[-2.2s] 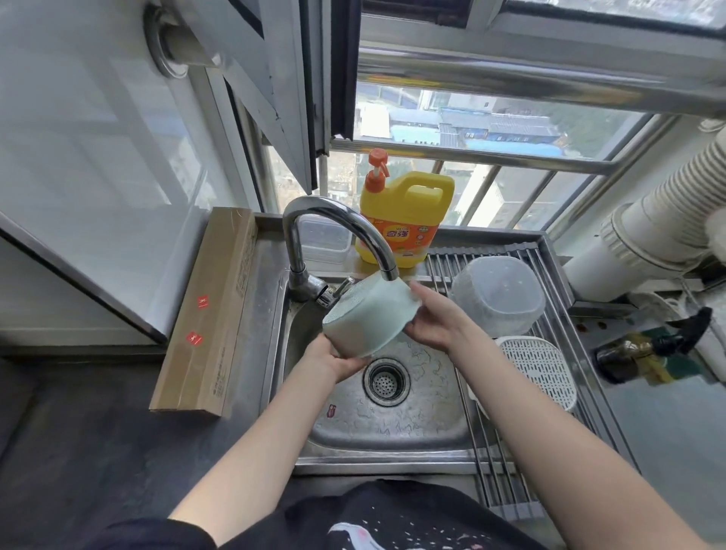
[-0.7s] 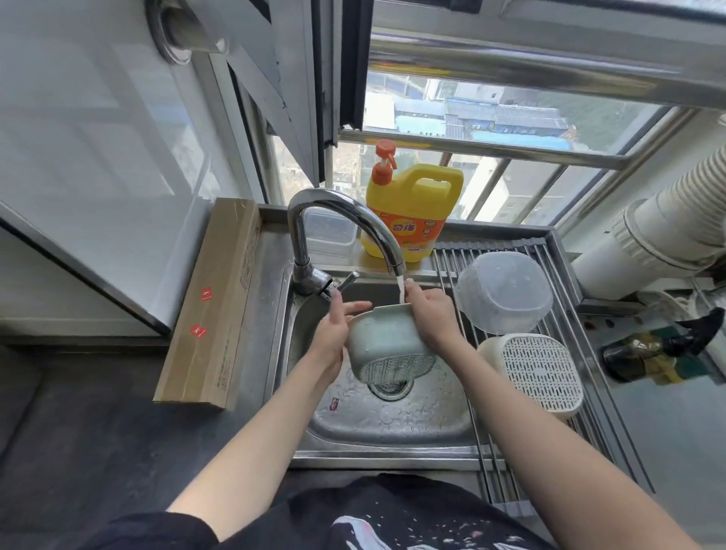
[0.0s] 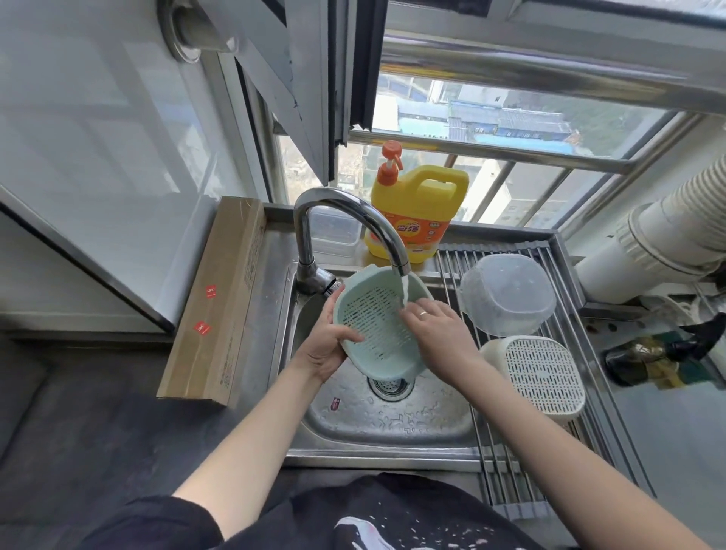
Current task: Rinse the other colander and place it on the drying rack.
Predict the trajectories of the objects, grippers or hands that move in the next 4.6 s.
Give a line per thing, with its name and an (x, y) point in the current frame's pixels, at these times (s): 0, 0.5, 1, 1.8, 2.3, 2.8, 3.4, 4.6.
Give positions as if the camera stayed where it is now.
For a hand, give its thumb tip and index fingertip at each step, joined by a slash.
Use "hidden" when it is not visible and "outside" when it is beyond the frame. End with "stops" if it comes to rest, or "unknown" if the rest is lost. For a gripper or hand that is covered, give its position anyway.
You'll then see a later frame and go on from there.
mint green plastic colander: (382, 322) (395, 299) (413, 286) (408, 282) (408, 258) (436, 304) (400, 364) (418, 288)
left hand: (364, 343)/(362, 288) (377, 310)/(374, 284) (377, 318)/(377, 297) (382, 332)/(382, 303) (408, 314)/(419, 313) (394, 299)/(421, 329) (381, 319)/(361, 352) (402, 313)/(416, 319)
right hand: (416, 330)/(396, 304) (416, 378)/(422, 371) (472, 321)/(469, 326) (469, 300)/(459, 293) (423, 313)/(418, 294) (414, 363)/(403, 318) (404, 358)/(367, 343) (427, 348)/(404, 338)

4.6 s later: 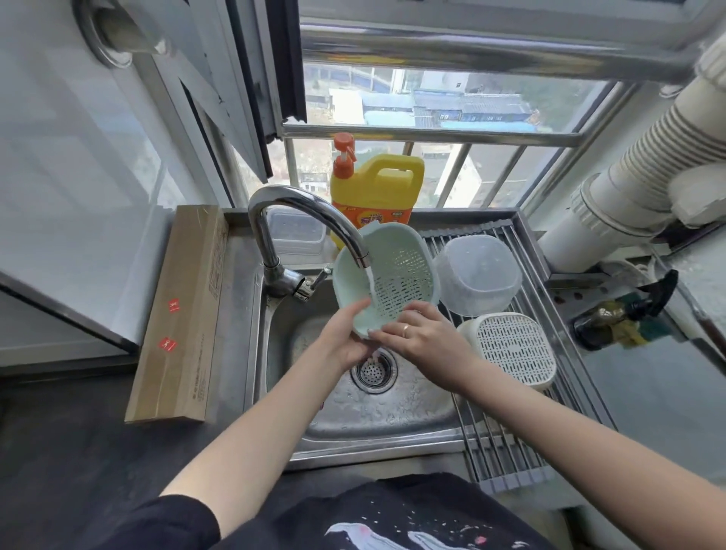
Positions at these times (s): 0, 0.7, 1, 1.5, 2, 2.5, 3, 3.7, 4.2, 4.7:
mint green plastic colander: (386, 278) (376, 299) (371, 305) (369, 314) (372, 315) (395, 342) (393, 360) (401, 352) (415, 355) (427, 362)
cream plastic colander: (509, 353) (495, 342) (485, 327) (491, 328) (491, 328) (491, 328) (491, 328) (491, 328) (491, 328) (493, 316)
left hand: (373, 304)/(388, 309) (363, 343)/(368, 325) (359, 348)/(363, 331) (351, 336)/(338, 292) (347, 343)/(316, 290) (322, 307)/(341, 281) (308, 277)/(316, 276) (328, 293)/(332, 264) (405, 339)/(397, 346) (422, 344)/(407, 332)
right hand: (398, 337)/(377, 330) (466, 331)/(484, 299) (457, 314)/(475, 285) (429, 316)/(415, 323) (406, 293)/(384, 307) (427, 326)/(412, 329) (423, 339)/(407, 343) (440, 336)/(420, 339) (484, 345)/(471, 342) (492, 354)/(507, 315)

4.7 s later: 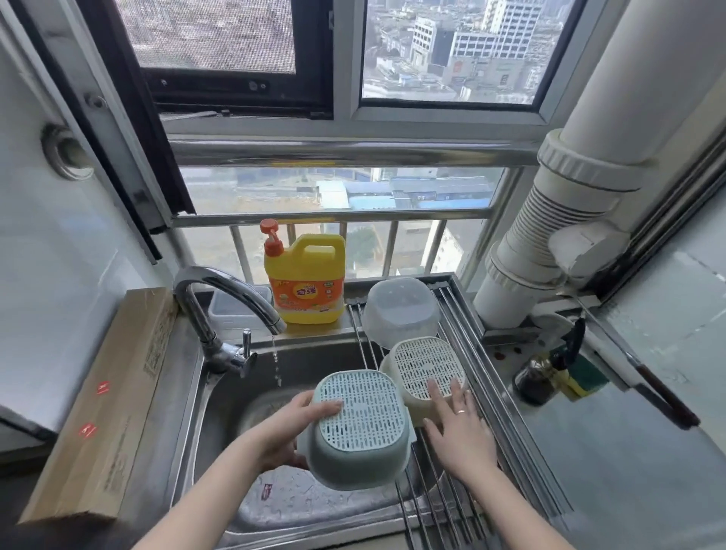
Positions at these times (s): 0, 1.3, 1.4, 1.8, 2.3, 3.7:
mint green plastic colander: (357, 429) (440, 466) (440, 468) (447, 468) stops
left hand: (343, 407)/(337, 397) (434, 453)/(399, 455) (431, 449)/(404, 457) (430, 447)/(392, 434) (449, 448)/(415, 387) (435, 420)/(410, 369)
right hand: (424, 415)/(434, 373) (465, 446)/(461, 427) (467, 441)/(471, 413) (473, 442)/(471, 393) (459, 411)/(472, 369) (418, 355)/(428, 322)

